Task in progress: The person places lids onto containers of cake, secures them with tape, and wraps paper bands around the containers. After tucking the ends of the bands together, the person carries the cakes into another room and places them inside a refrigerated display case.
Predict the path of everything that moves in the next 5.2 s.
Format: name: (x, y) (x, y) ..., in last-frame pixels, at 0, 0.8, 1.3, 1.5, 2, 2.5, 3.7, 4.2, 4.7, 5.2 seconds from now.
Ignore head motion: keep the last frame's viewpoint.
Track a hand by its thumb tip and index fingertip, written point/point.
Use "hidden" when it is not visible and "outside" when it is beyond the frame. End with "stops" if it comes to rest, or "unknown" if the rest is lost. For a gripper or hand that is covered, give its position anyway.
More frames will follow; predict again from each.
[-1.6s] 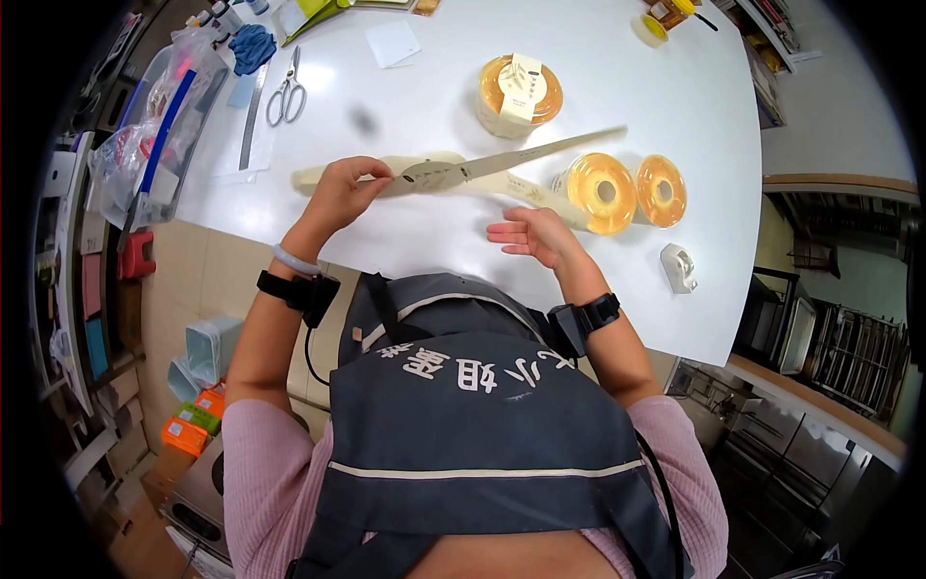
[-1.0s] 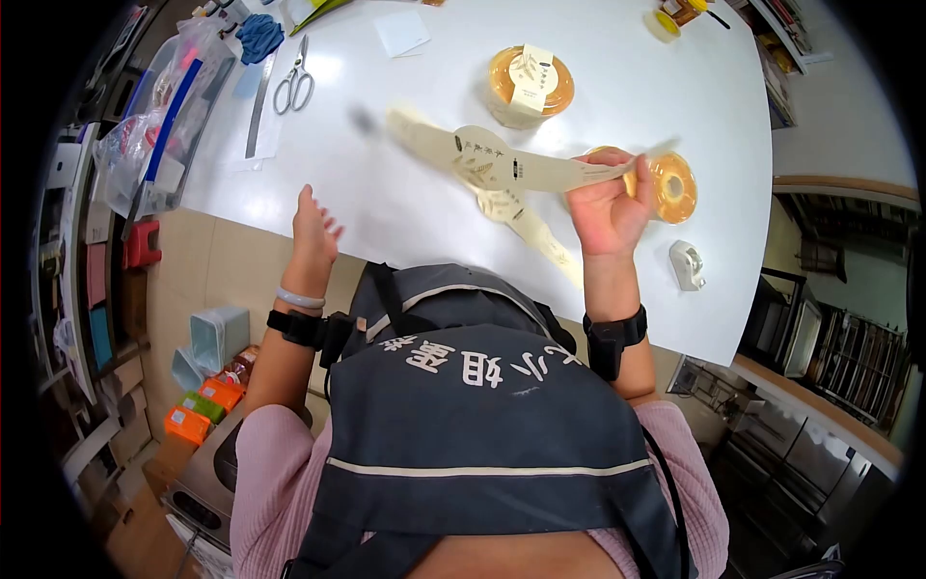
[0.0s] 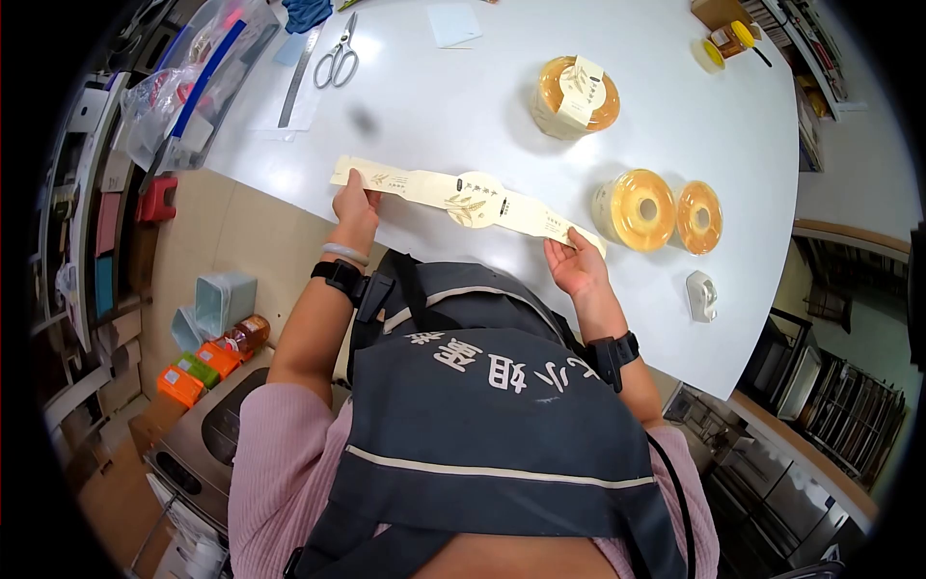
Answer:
cream printed paper band: (476, 200) (477, 194) (476, 301) (478, 302) (482, 299) (482, 296) (492, 291) stops
left hand: (355, 167)/(363, 167) (336, 156)/(344, 149) (471, 184)/(490, 168) (482, 203)/(512, 184) (494, 202)/(525, 195) (495, 194)/(513, 188) (508, 198)/(519, 207) (504, 202)/(523, 208) (496, 222)/(527, 198) (504, 232)/(531, 208)
right hand: (572, 224)/(562, 222) (589, 221)/(577, 218) (525, 213)/(511, 226) (519, 230)/(507, 243) (524, 228)/(514, 239) (531, 220)/(519, 228) (535, 214)/(525, 222) (538, 218)/(528, 224) (547, 219)/(540, 227) (541, 232)/(533, 235)

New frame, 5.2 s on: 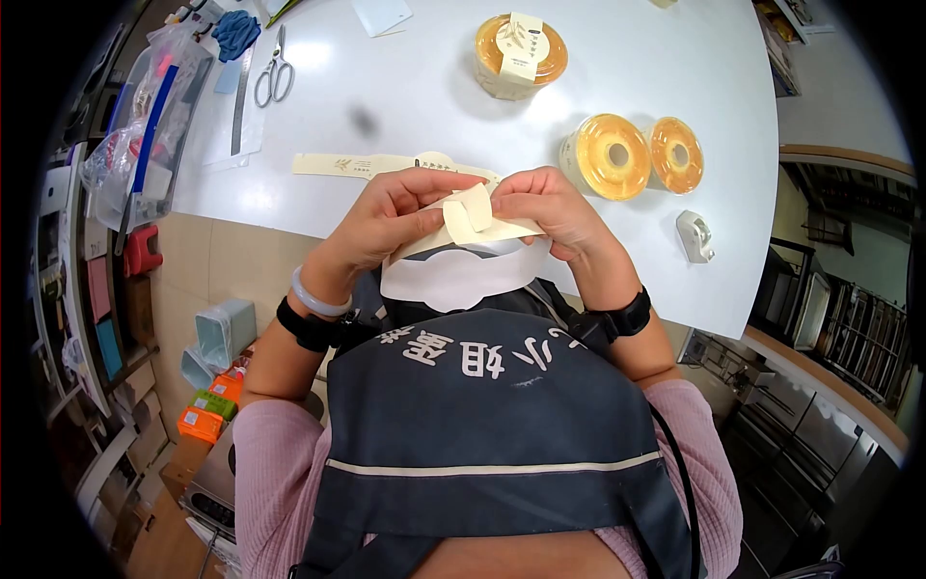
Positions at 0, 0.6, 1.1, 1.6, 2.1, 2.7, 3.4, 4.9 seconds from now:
cream printed paper band: (456, 278) (457, 281) (456, 283) (459, 283) (463, 282) (478, 255) (448, 220) (442, 221)
round lidded cake container: (608, 156) (608, 156) (608, 156) (608, 156) (608, 156) (608, 156) (591, 148) (454, 242)
left hand: (446, 210)/(473, 178) (449, 206)/(477, 171) (445, 207)/(474, 172) (448, 216)/(481, 187) (446, 222)/(482, 193) (490, 237)/(481, 196) (401, 131)/(428, 153) (396, 184)/(430, 167)
right hand: (490, 201)/(482, 207) (496, 198)/(490, 206) (494, 205)/(488, 213) (495, 201)/(493, 214) (494, 205)/(496, 217) (510, 188)/(505, 186) (616, 158)/(629, 144) (488, 198)/(467, 162)

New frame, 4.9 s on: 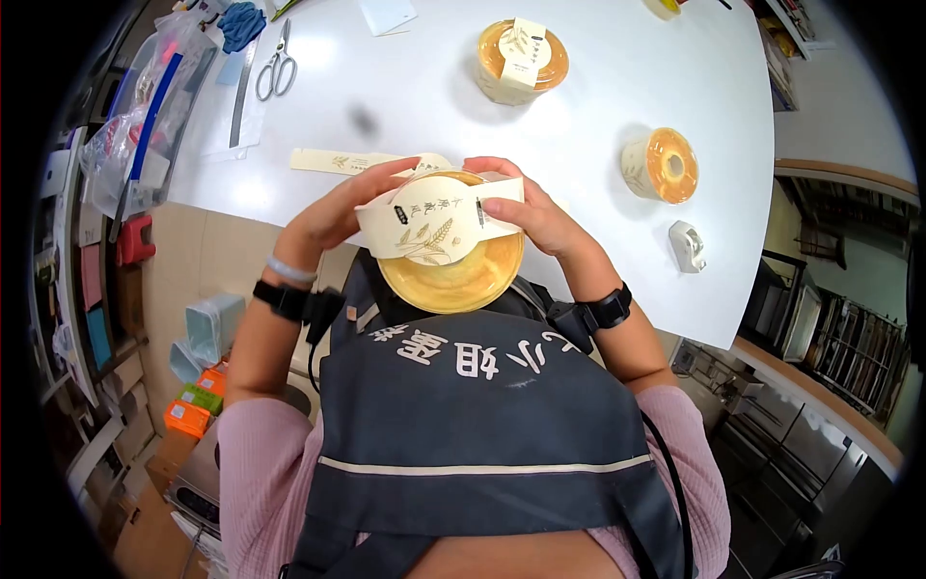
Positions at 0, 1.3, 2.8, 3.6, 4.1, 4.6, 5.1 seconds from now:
cream printed paper band: (437, 221) (465, 238) (614, 126) stops
cream printed paper band: (428, 164) (428, 164) (433, 175) (440, 279) (454, 276) stops
round lidded cake container: (449, 243) (465, 232) (601, 131) stops
left hand: (394, 182)/(427, 167) (431, 230)/(433, 190) (281, 136)/(284, 129) (427, 151)/(445, 156) (441, 170)/(468, 176) (444, 178)/(470, 176) (444, 183)/(469, 186)
right hand: (484, 200)/(465, 164) (509, 219)/(481, 207) (542, 222)/(551, 218) (439, 213)/(430, 220) (464, 209)/(456, 219) (473, 199)/(462, 204) (470, 195)/(465, 204)

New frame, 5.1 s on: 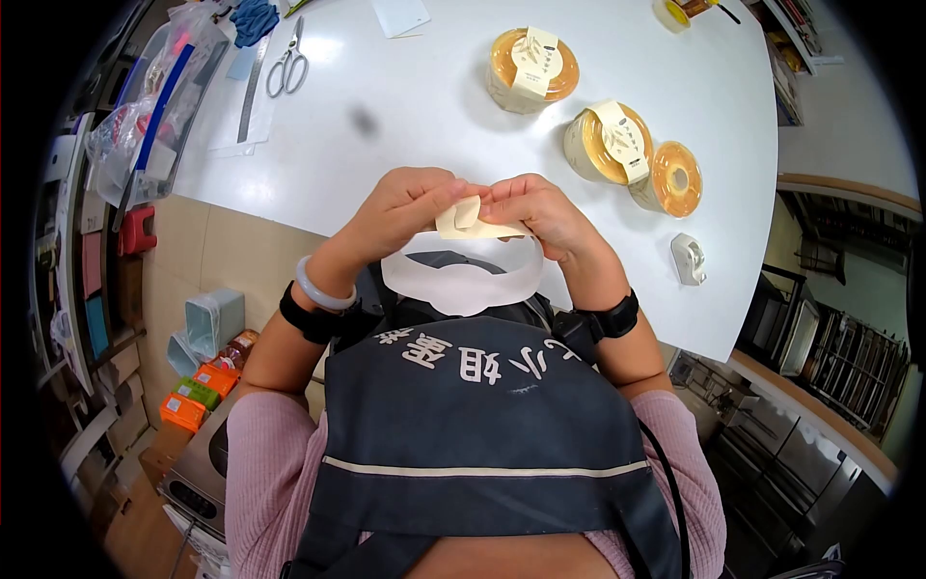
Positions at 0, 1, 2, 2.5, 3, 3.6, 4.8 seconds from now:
cream printed paper band: (462, 288) (462, 284) (473, 268) (486, 252) (460, 235) (427, 181) (407, 215)
round lidded cake container: (670, 178) (670, 178) (670, 178) (672, 179) (670, 213) (515, 216) (456, 248)
left hand: (457, 190)/(481, 194) (446, 203)/(463, 190) (497, 241)/(480, 216) (454, 191)/(449, 189) (405, 138)/(435, 168) (412, 146)/(441, 151) (381, 189)/(428, 192)
right hand: (482, 203)/(475, 212) (490, 201)/(481, 208) (513, 196)/(509, 198) (688, 192)/(684, 193) (694, 236)/(679, 224) (551, 220)/(552, 157) (507, 280)/(506, 227)

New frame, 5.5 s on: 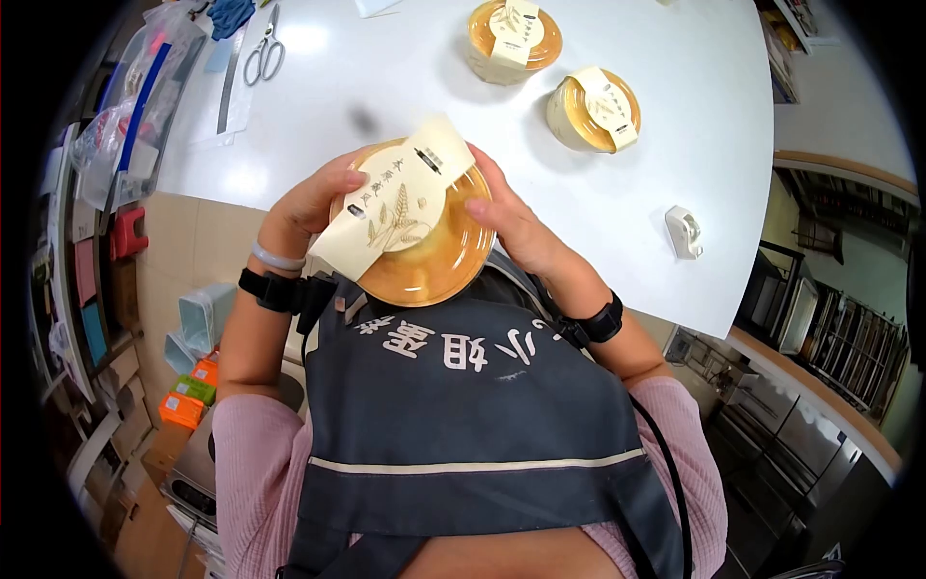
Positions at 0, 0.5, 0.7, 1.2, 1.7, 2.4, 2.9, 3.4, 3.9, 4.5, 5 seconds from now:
cream printed paper band: (396, 201) (442, 211) (440, 217) (438, 244) (434, 254) (452, 219) (469, 240) (468, 218) (483, 196) (459, 183) (457, 181)
round lidded cake container: (414, 223) (436, 230) (434, 231) (432, 235) (429, 236) (456, 175) (462, 210) (457, 209) (477, 184) (451, 182) (447, 179)
left hand: (367, 167)/(414, 146) (371, 173)/(416, 150) (370, 213)/(413, 159) (381, 238)/(412, 210) unknown
right hand: (470, 192)/(456, 144) (473, 184)/(459, 145) (479, 189)/(464, 153) (479, 223)/(485, 180) (471, 235)/(492, 187) (495, 207)/(506, 126) (542, 185)/(505, 152) (506, 205)/(514, 152) (508, 200)/(524, 141) (484, 144)/(477, 135) (469, 134)/(463, 131)

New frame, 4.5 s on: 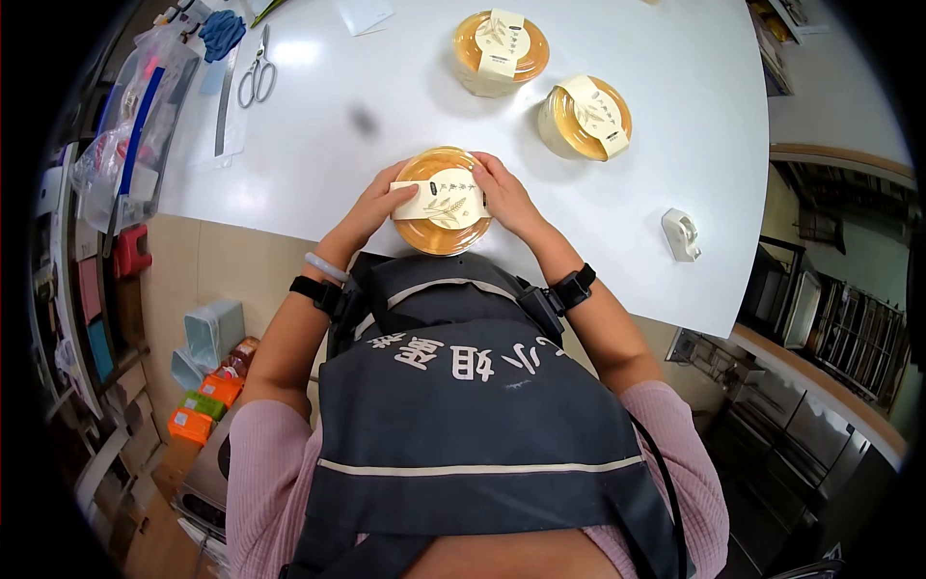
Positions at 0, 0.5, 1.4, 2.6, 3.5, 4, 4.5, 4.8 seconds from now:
cream printed paper band: (598, 114) (598, 114) (598, 114) (592, 118) (564, 143) (556, 206) (351, 306) (203, 352)
cream printed paper band: (451, 200) (450, 197) (452, 197) (520, 20) (492, 74) (448, 169) (247, 371) (204, 433)
round lidded cake container: (586, 119) (586, 119) (586, 119) (584, 123) (558, 147) (552, 208) (363, 283) (213, 336)
round lidded cake container: (443, 201) (441, 200) (441, 200) (513, 25) (484, 72) (435, 167) (241, 372) (201, 433)
round lidded cake container with paper band: (499, 52) (499, 52) (499, 52) hidden hidden hidden (210, 317) (175, 400)
left hand: (418, 179)/(425, 158) (424, 154)/(434, 150) (396, 188)/(404, 179) (483, 15)/(474, 15) (451, 39)/(463, 49) (382, 130)/(404, 124) (198, 360)/(208, 336) (192, 446)/(194, 429)
right hand: (475, 160)/(468, 151) (459, 150)/(454, 147) (482, 188)/(483, 178) (620, 99)/(629, 89) (596, 130)/(593, 109) (583, 185)/(558, 167) (316, 306)/(325, 247) (168, 354)/(181, 328)

